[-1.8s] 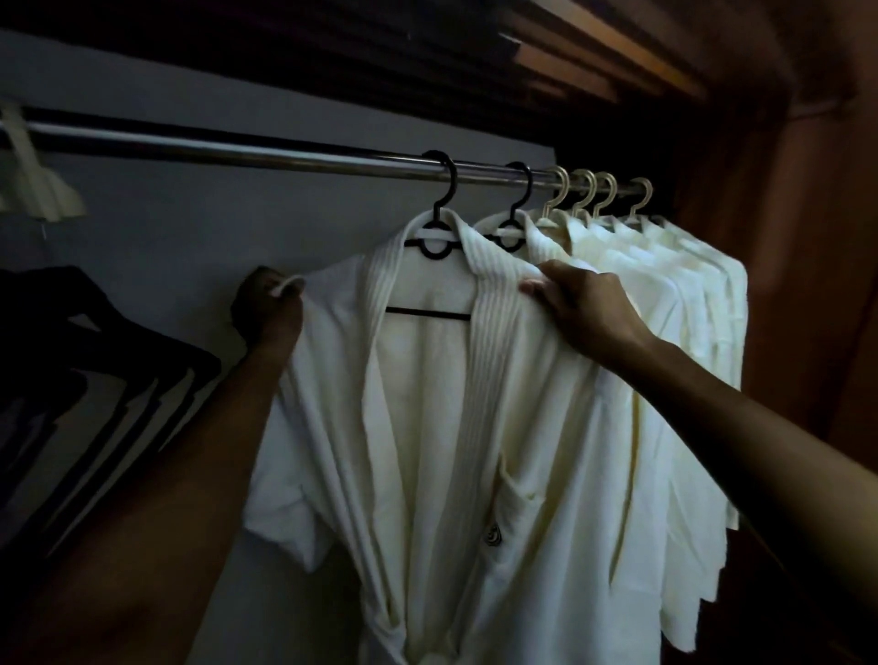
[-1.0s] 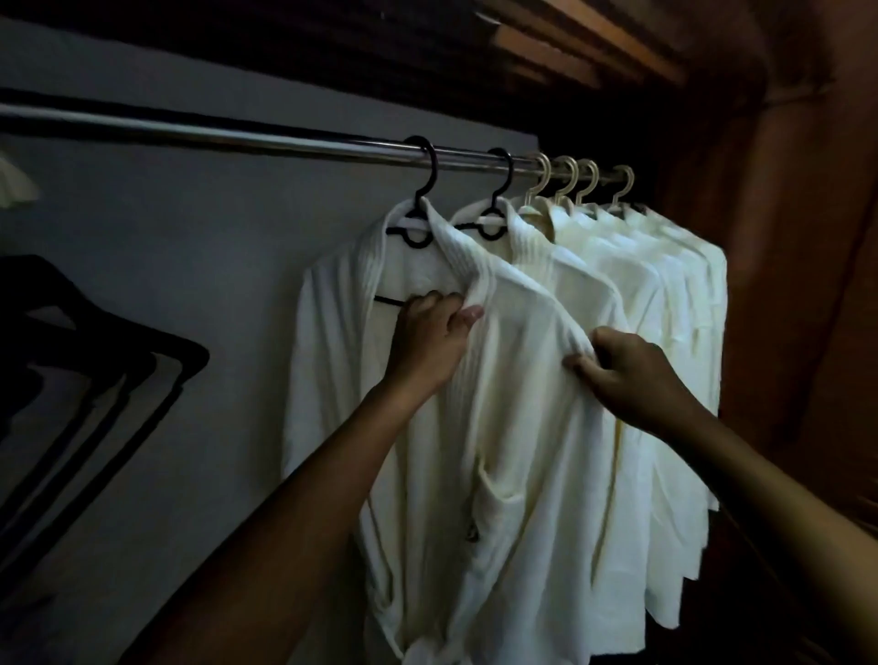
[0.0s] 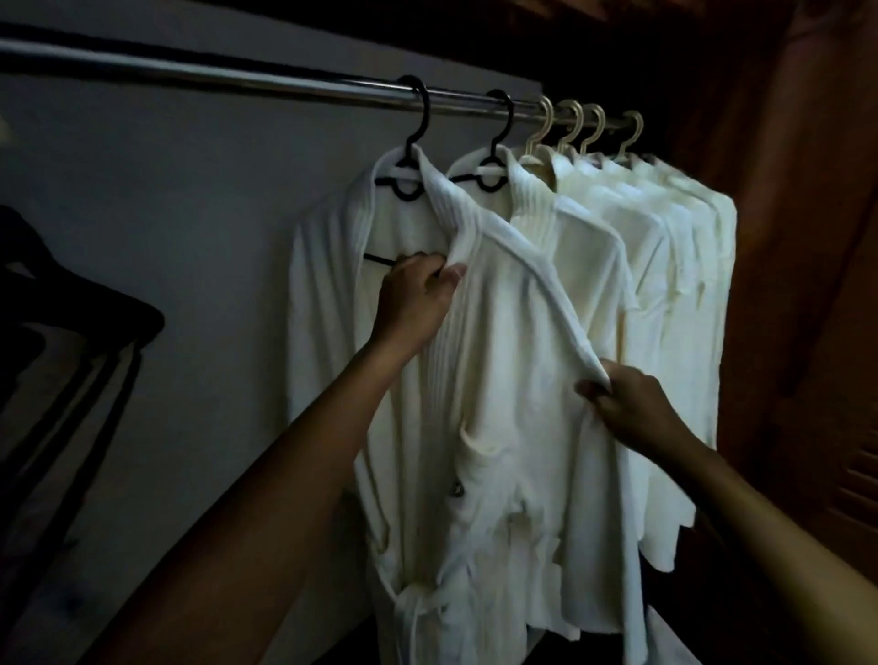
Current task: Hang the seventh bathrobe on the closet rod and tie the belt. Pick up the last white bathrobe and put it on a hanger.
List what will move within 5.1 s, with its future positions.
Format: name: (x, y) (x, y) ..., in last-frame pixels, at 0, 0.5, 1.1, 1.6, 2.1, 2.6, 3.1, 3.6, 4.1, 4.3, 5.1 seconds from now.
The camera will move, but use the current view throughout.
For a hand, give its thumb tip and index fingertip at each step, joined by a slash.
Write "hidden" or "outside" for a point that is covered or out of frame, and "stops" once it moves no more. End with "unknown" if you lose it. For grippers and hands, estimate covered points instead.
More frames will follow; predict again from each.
white bathrobe with tied belt: (453, 404) (458, 403) (463, 409) (455, 406) (472, 430) (499, 460) (479, 456) (456, 407) (617, 629) hidden hidden
black plastic hanger: (407, 184) (415, 183) (417, 182) (413, 190) (420, 188) (428, 188) (419, 188) (428, 200) hidden hidden hidden
left hand: (457, 267)/(441, 293) (464, 261)/(449, 287) (482, 241)/(453, 285) (472, 250)/(442, 289) (471, 253)/(436, 282) (469, 249)/(441, 279) (462, 257)/(437, 289) (575, 475)/(585, 453) outside outside unknown
right hand: (584, 387)/(589, 392) (581, 336)/(580, 325) (559, 246)/(558, 294) (548, 327)/(561, 309) (636, 393)/(633, 392) (707, 425)/(689, 418) (700, 533)/(681, 519) outside outside unknown

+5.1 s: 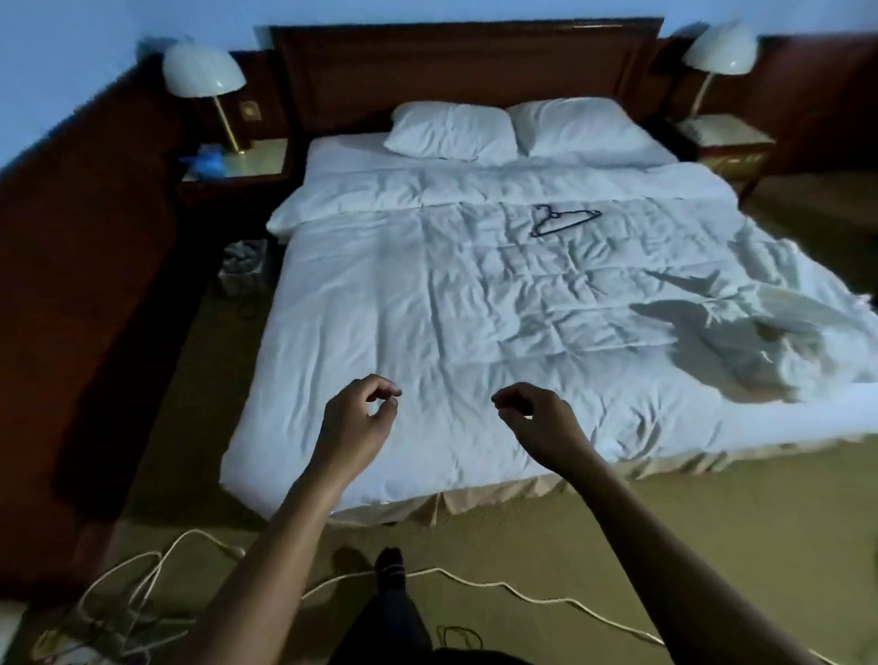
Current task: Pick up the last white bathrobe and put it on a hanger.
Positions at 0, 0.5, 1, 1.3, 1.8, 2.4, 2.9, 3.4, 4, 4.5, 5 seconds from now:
white bathrobe with loose belt: (789, 329) (789, 329) (789, 329) (789, 329) (789, 318) (780, 240) (599, 248) (558, 240) (628, 226) (594, 240) (601, 261)
left hand: (392, 401)/(401, 397) (532, 297)/(541, 298) (633, 291)/(639, 293) (687, 301)/(692, 302) (713, 321)/(706, 294) (780, 223)/(765, 231) (625, 159)/(633, 151) (506, 180)/(481, 171) (660, 151)/(654, 153) (614, 104)/(609, 119) (596, 167)/(592, 178)
right hand: (503, 410)/(493, 402) (621, 345)/(616, 335) (712, 352)/(710, 342) (768, 368)/(769, 361) (788, 366)/(783, 360) (800, 204)/(818, 204) (667, 264)/(662, 253) (663, 104)/(653, 124) (701, 49)/(701, 66) (670, 131)/(667, 139) (605, 185)/(618, 191)

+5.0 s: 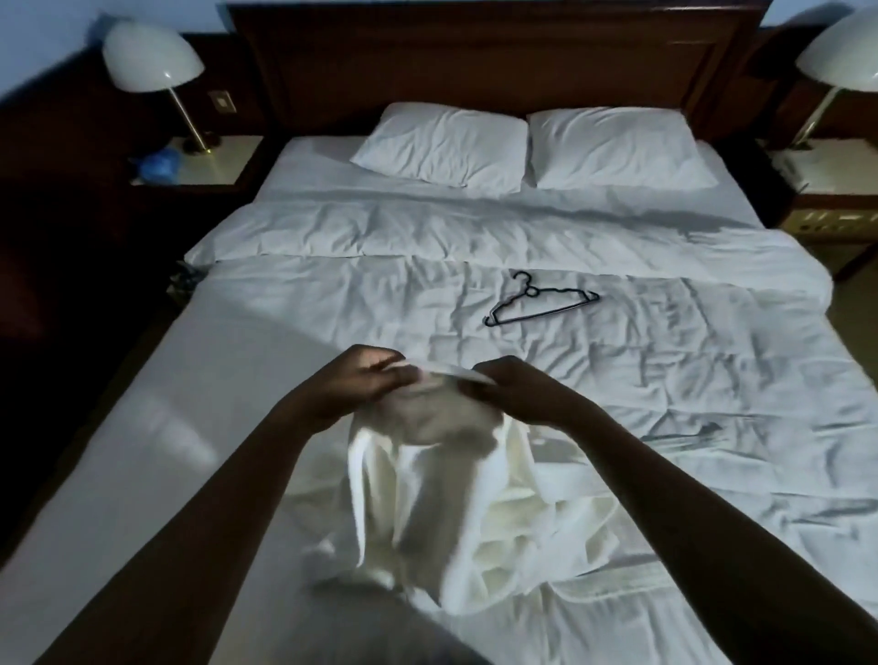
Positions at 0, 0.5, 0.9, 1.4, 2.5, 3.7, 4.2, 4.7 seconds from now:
white bathrobe with loose belt: (460, 494) (450, 465) (455, 465) (455, 452) (468, 461) (461, 465) (472, 479) (479, 470)
dark red plastic hanger: (538, 302) (538, 302) (538, 302) (515, 325) (515, 314) (474, 432) (484, 419) (503, 322)
left hand: (427, 370)/(410, 394) (373, 336)/(373, 355) (387, 375)/(387, 383) (405, 379)/(403, 383) (414, 395)/(412, 402) (431, 398)/(437, 398) (437, 370)/(447, 372) (437, 414)/(408, 415)
right hand: (460, 387)/(485, 402) (468, 364)/(476, 368) (478, 346)/(488, 333) (500, 366)/(497, 360) (492, 295)/(493, 297) (454, 414)/(454, 413) (452, 373)/(450, 368) (511, 236)/(513, 238)

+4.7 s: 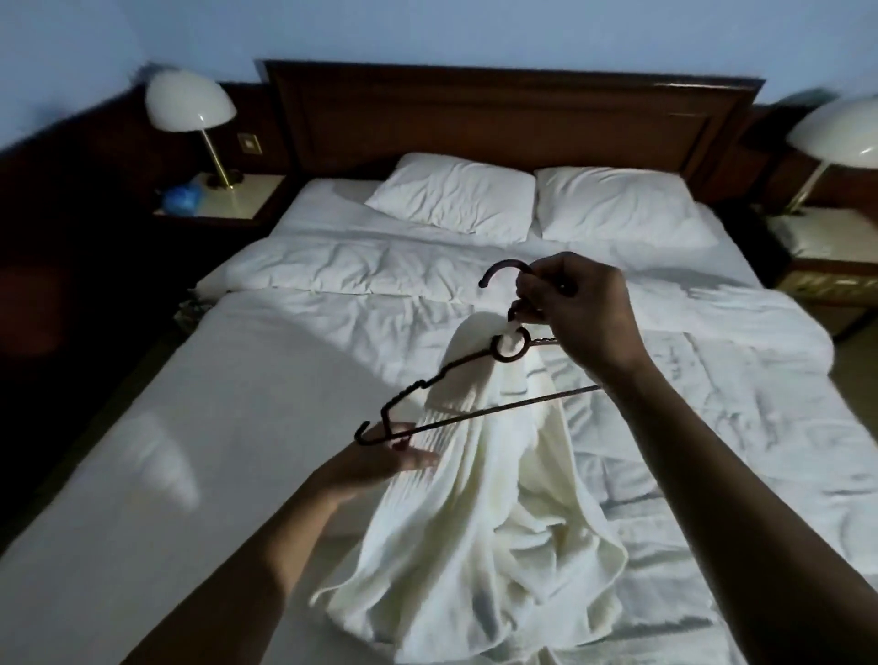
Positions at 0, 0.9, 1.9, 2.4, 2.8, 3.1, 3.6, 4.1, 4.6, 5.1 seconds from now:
white bathrobe with loose belt: (480, 521) (451, 467) (418, 378) (433, 335) (458, 347) (465, 354) (494, 371) (524, 359) (507, 346) (497, 282)
dark red plastic hanger: (510, 367) (484, 288) (413, 195) (449, 127) (496, 123) (505, 168) (518, 170) (522, 140) (573, 114) outside
left hand: (439, 458)/(410, 458) (423, 270)/(399, 220) (348, 169)/(315, 183) (397, 126)/(358, 150) (438, 109)/(370, 132) (431, 108)/(389, 154) (410, 239)/(356, 155) (376, 145)/(383, 122) (378, 217)/(329, 169) (343, 68)/(323, 63)
right hand: (523, 285)/(525, 287) (517, 181)/(522, 185) (571, 283)/(574, 298) (472, 287)/(473, 288) (544, 71)/(557, 46) outside/(540, 41) outside/(559, 46) outside outside outside

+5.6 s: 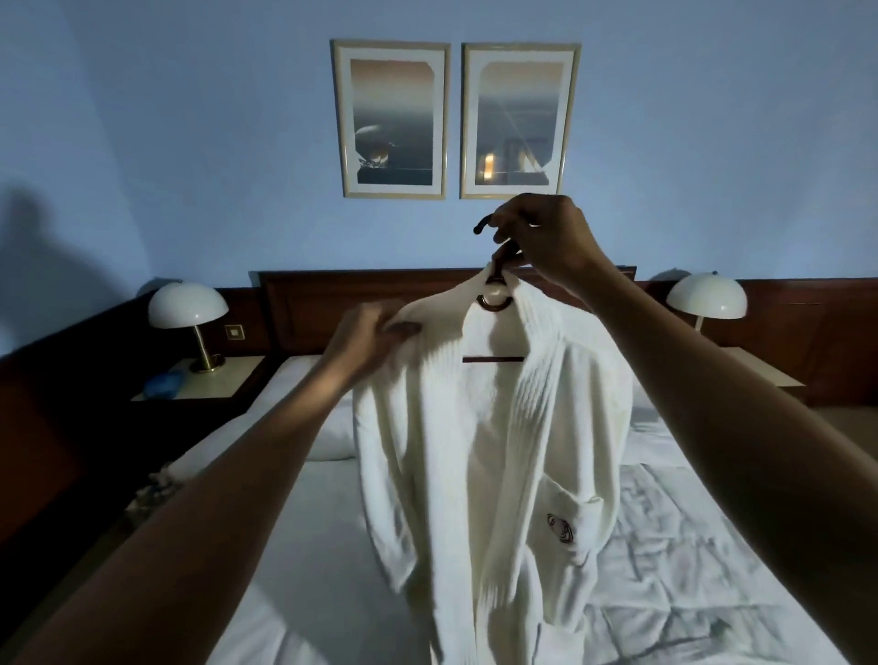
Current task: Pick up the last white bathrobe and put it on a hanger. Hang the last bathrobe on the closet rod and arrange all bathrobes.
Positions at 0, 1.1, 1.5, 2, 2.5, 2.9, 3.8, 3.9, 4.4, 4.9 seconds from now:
white bathrobe with loose belt: (494, 466) (621, 420) (538, 449) (101, 573) hidden hidden hidden hidden hidden hidden
dark red plastic hanger: (495, 307) (633, 229) (564, 257) (110, 240) hidden hidden hidden hidden hidden hidden
left hand: (416, 327)/(404, 338) (565, 421)/(539, 369) (437, 415)/(436, 343) outside unknown
right hand: (505, 219)/(497, 228) (657, 236)/(668, 259) (587, 268)/(591, 284) (156, 259)/(194, 279) unknown

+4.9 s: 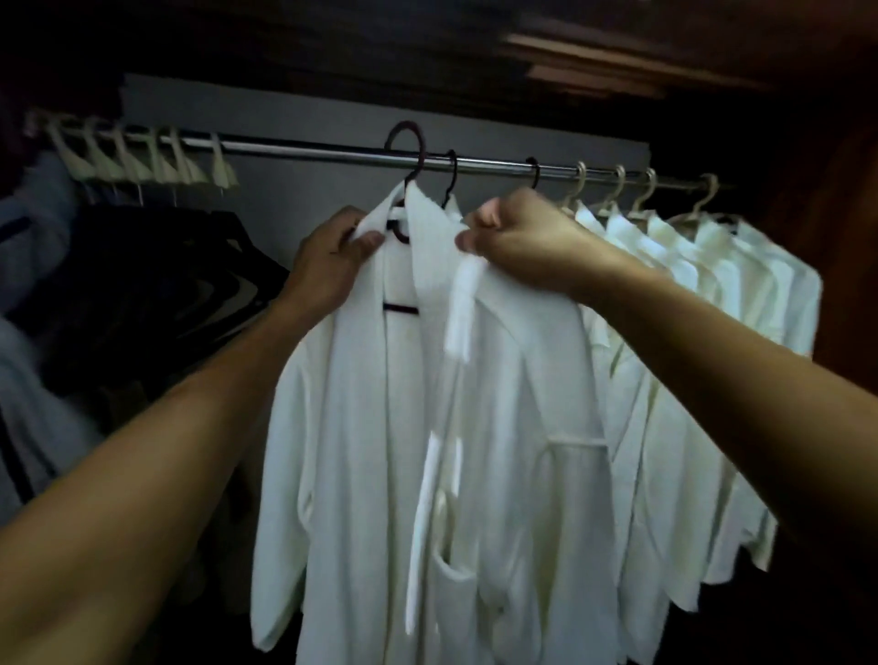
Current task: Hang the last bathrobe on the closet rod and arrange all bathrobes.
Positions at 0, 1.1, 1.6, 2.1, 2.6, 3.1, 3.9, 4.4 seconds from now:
white bathrobe with tied belt: (454, 213) (454, 213) (454, 213) (454, 213) (454, 213) (454, 213) (465, 341) (450, 361)
white bathrobe with loose belt: (439, 432) (404, 377) (394, 372) (399, 376) (395, 372) (384, 363) (404, 375) (327, 376)
dark red plastic hanger: (403, 226) (388, 213) (383, 211) (392, 216) (386, 213) (376, 211) (401, 200) (345, 181)
black plastic hanger: (450, 189) (450, 189) (450, 189) (450, 189) (450, 189) (450, 189) (441, 213) (447, 219)
left hand: (379, 233)/(374, 237) (392, 240)/(408, 251) (391, 249)/(391, 265) (377, 256)/(363, 237) (376, 256)/(371, 248) (397, 250)/(404, 265) (407, 180)/(406, 155) (356, 189)/(361, 150)
right hand: (459, 235)/(477, 254) (412, 224)/(419, 235) (419, 245)/(416, 221) (439, 250)/(429, 219) (431, 240)/(424, 222) (417, 249)/(419, 228) (439, 198)/(444, 147) (455, 197)/(451, 145)

